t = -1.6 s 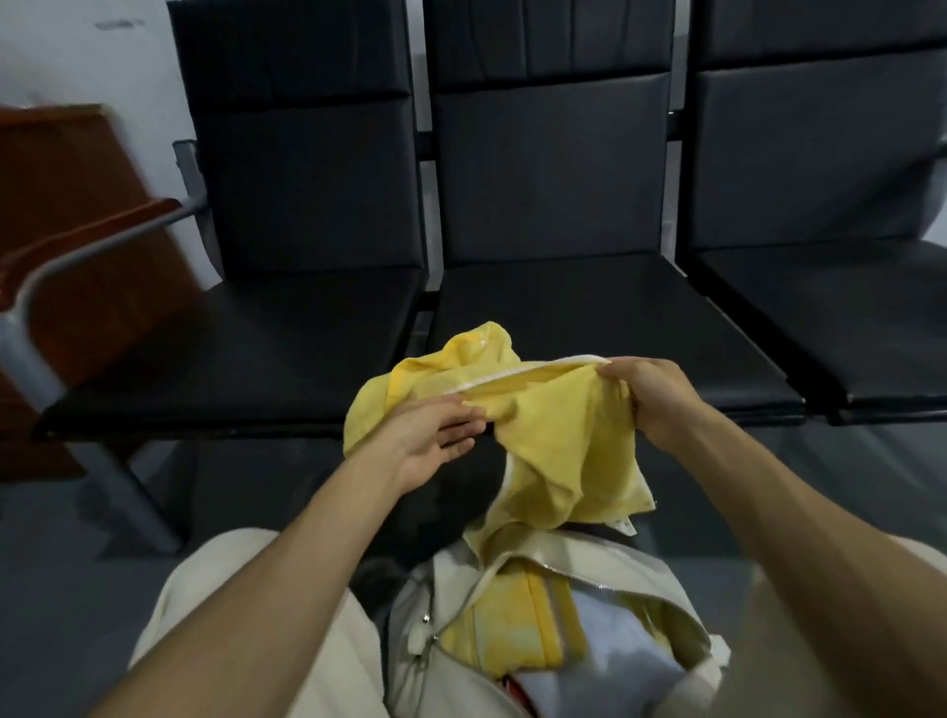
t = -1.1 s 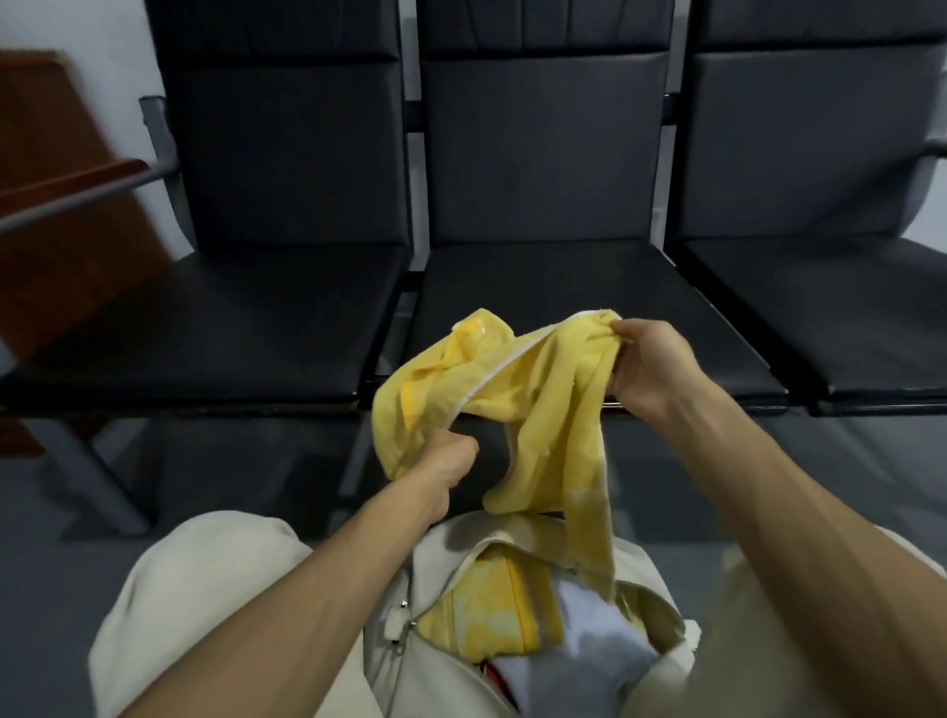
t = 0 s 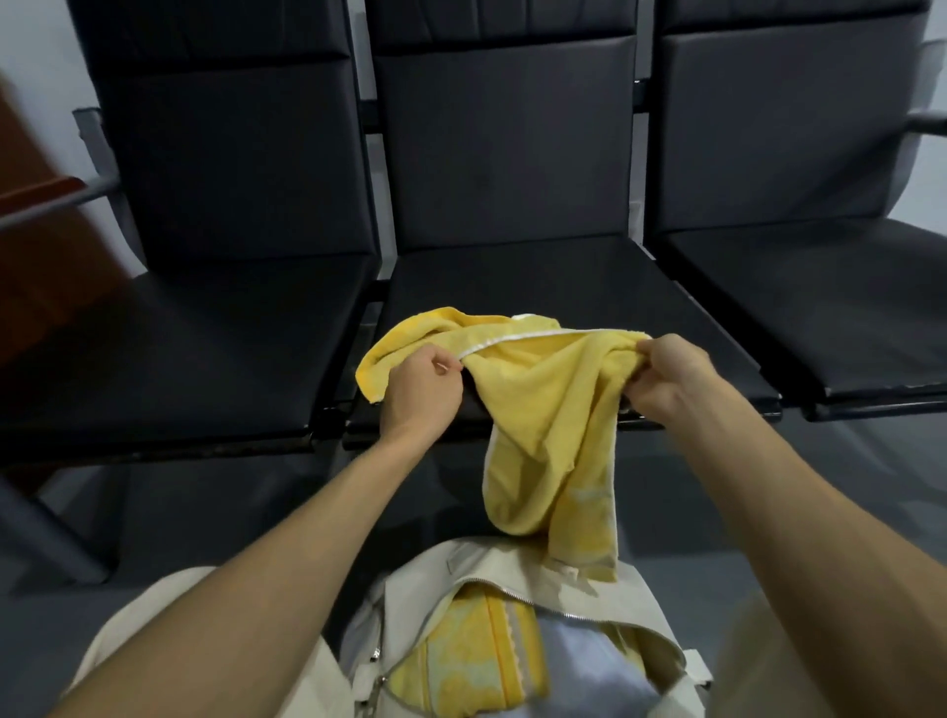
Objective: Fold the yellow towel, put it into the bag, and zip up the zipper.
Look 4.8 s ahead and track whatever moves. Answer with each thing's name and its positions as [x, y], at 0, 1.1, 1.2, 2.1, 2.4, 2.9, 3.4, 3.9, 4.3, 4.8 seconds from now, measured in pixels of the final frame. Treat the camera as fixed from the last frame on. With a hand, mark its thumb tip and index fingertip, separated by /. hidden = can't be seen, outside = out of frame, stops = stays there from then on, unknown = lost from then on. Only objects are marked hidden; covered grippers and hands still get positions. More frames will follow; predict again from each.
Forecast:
yellow towel: [536, 407] [532, 426] [526, 426] [493, 458] [496, 458] [477, 523] [481, 477] [484, 470] [467, 368] [479, 353]
left hand: [445, 364]/[462, 365] [416, 375]/[414, 377] [398, 374]/[403, 374] [301, 392]/[311, 375] [263, 357]/[285, 328] [268, 390]/[290, 390] [302, 417]/[309, 383] [287, 365]/[294, 353] [178, 156]/[199, 140] [226, 188]/[232, 161]
right hand: [635, 359]/[619, 347] [664, 357]/[658, 346] [670, 357]/[668, 348] [695, 355]/[673, 340] [704, 375]/[678, 340] [649, 422]/[615, 424] [649, 386]/[651, 356] [666, 348]/[669, 335] [745, 134]/[739, 113] [729, 165]/[744, 110]

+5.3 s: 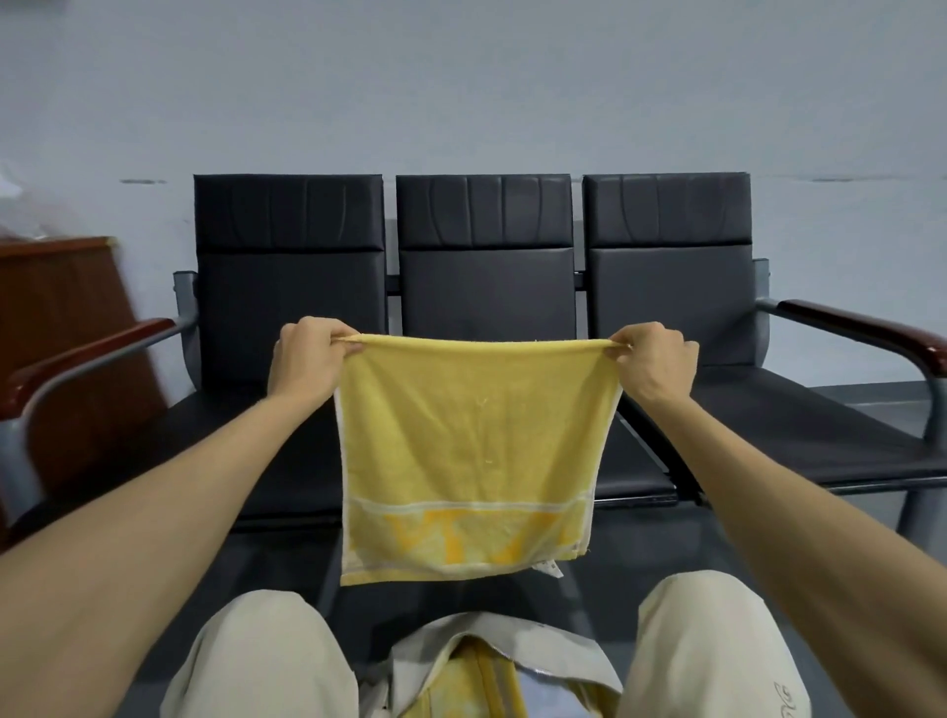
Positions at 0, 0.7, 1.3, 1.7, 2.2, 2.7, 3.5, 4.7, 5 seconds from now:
yellow towel: [473, 452] [477, 450] [486, 449] [487, 479] [475, 462] [485, 454] [499, 454] [485, 461] [484, 457]
left hand: [357, 337]/[357, 333] [366, 364]/[367, 362] [403, 381]/[404, 379] [432, 476]/[430, 463] [431, 521]/[443, 453] [401, 534]/[412, 465] [413, 478]/[403, 466] [397, 480]/[386, 488] [356, 475]/[368, 470]
right hand: [629, 345]/[611, 337] [599, 352]/[584, 347] [567, 372]/[564, 370] [560, 471]/[552, 468] [494, 458]/[492, 439] [437, 488]/[446, 491] [473, 444]/[468, 454] [464, 448]/[460, 444] [442, 493]/[439, 496]

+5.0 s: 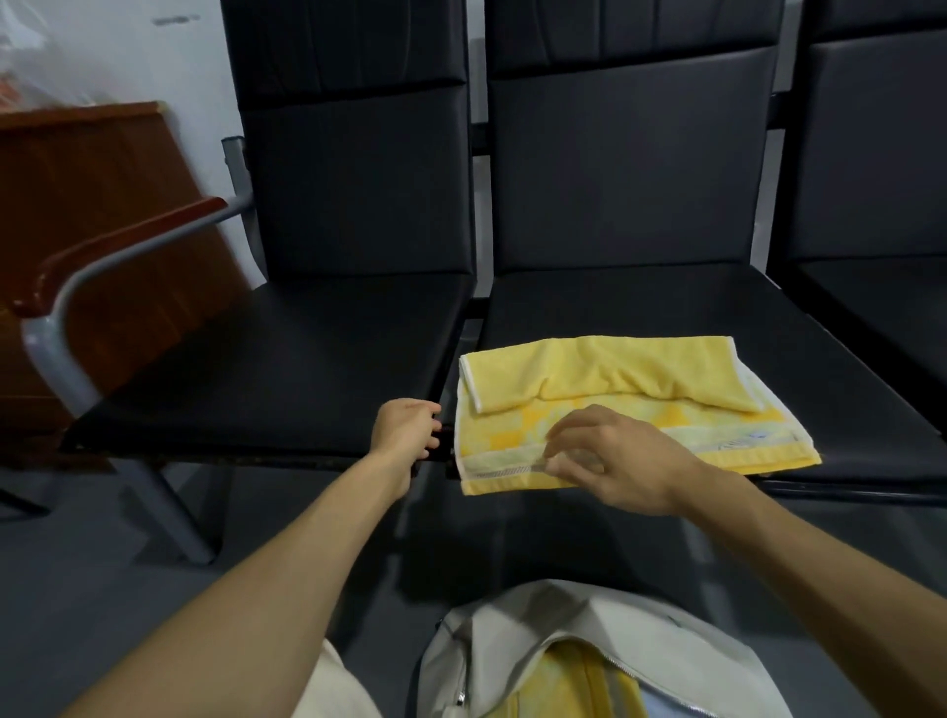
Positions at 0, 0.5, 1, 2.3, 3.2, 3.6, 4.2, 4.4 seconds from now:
yellow towel: [618, 404] [603, 412] [607, 416] [587, 407] [566, 412] [597, 421] [615, 428] [605, 423]
left hand: [422, 411]/[440, 402] [494, 398]/[495, 383] [460, 382]/[473, 378] [452, 422]/[462, 440] [448, 351]/[446, 346] [596, 348]/[599, 351] [599, 372]/[627, 375] [533, 381]/[538, 319]
right hand: [548, 457]/[541, 455] [733, 404]/[723, 385] [765, 362]/[746, 366] [773, 406]/[760, 435] [696, 426]/[693, 420] [663, 413]/[658, 421] [648, 392]/[641, 411] [639, 381]/[620, 377]

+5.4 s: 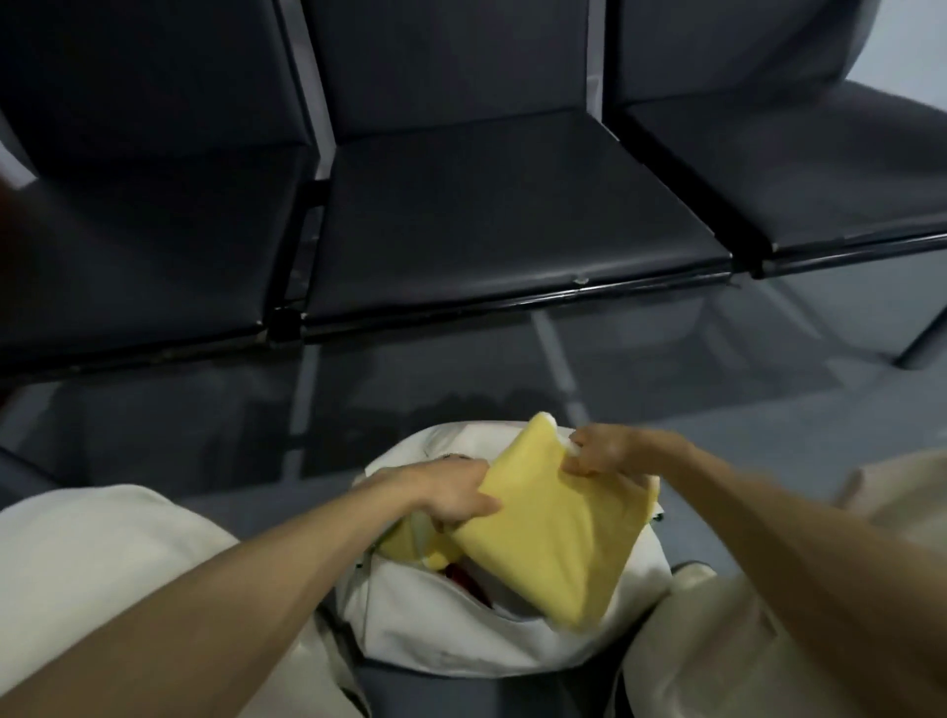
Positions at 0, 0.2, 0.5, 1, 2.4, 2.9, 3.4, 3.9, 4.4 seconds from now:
yellow towel: [559, 521] [546, 535] [545, 546] [532, 546] [553, 491] [554, 487] [538, 485] [550, 499] [552, 506]
white zippered bag: [500, 555] [504, 552] [502, 551] [505, 540] [495, 551] [492, 556] [492, 556] [494, 550] [481, 546]
folded yellow patterned towel with stripes: [414, 540] [414, 540] [414, 540] [414, 540] [414, 540] [456, 518] [451, 540] [448, 518] [446, 508]
left hand: [502, 504]/[489, 491] [489, 456]/[492, 459] [495, 480]/[508, 461] [514, 393]/[510, 400] [479, 481]/[484, 463] [446, 535]/[463, 504] [426, 573]/[449, 562] [518, 558]/[543, 511] [551, 552]/[552, 543]
right hand: [559, 462]/[567, 452] [561, 474]/[575, 483] [572, 489]/[584, 500] [548, 488]/[563, 502] [513, 510]/[536, 474] [522, 537]/[524, 490] [499, 539]/[500, 485] [575, 612]/[542, 587] [612, 595]/[596, 594]

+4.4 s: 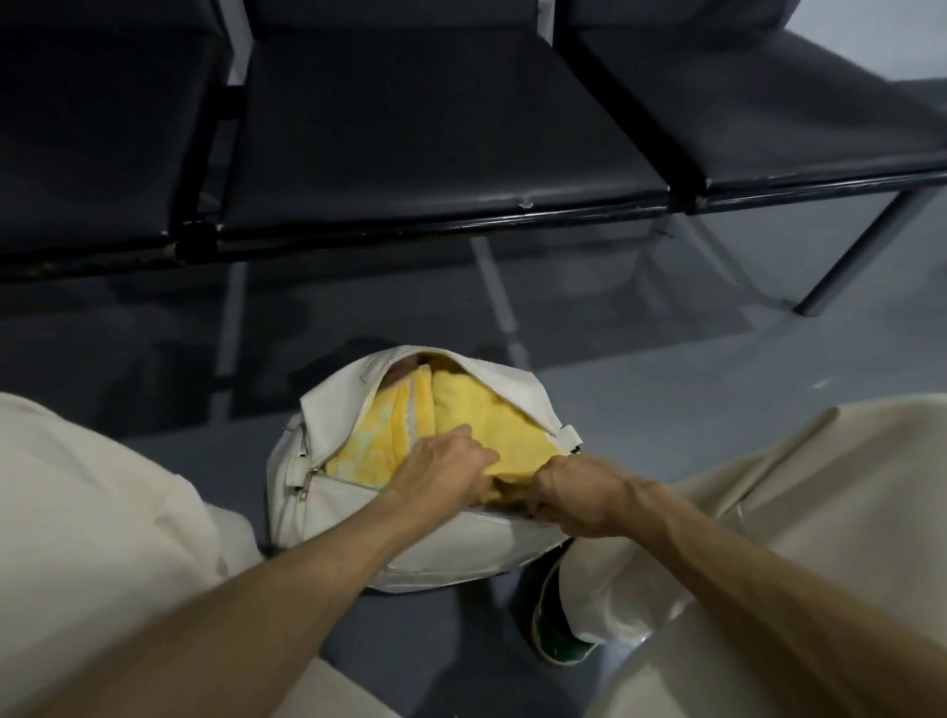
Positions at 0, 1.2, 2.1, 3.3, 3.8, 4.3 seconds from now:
yellow towel: [491, 429] [487, 446] [491, 450] [486, 442] stops
folded yellow patterned towel with stripes: [385, 432] [385, 432] [385, 432] [385, 444] [388, 453] [392, 464]
left hand: [489, 472]/[491, 464] [497, 470]/[516, 444] [508, 496]/[536, 479] [369, 507]/[364, 481] [351, 508]/[350, 511] [388, 517]/[399, 515]
right hand: [545, 507]/[530, 508] [524, 488]/[523, 483] [577, 506]/[558, 505] [406, 497]/[380, 452] [402, 498]/[389, 494] [421, 444]/[401, 439]

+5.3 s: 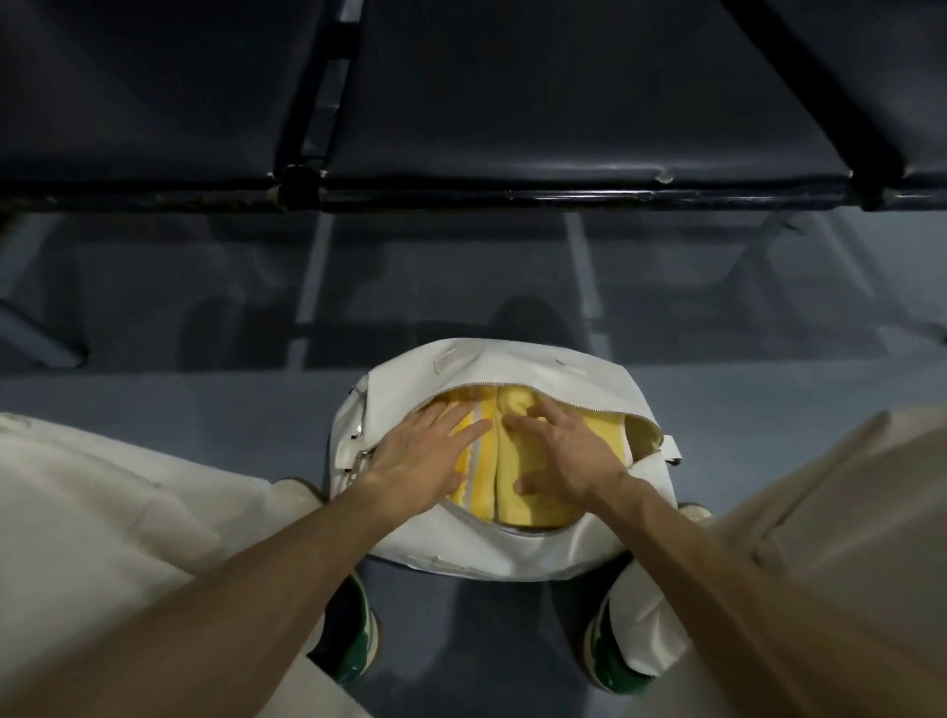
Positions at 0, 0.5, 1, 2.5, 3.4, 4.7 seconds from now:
left hand: [469, 467]/[494, 408] [362, 397]/[383, 386] [371, 446]/[355, 461] [320, 420]/[325, 432] [444, 413]/[448, 406] [558, 473]/[573, 429]
right hand: [515, 485]/[506, 411] [520, 421]/[513, 410] [387, 443]/[401, 453] [454, 409]/[477, 431] [545, 411]/[556, 428] [737, 415]/[737, 418]

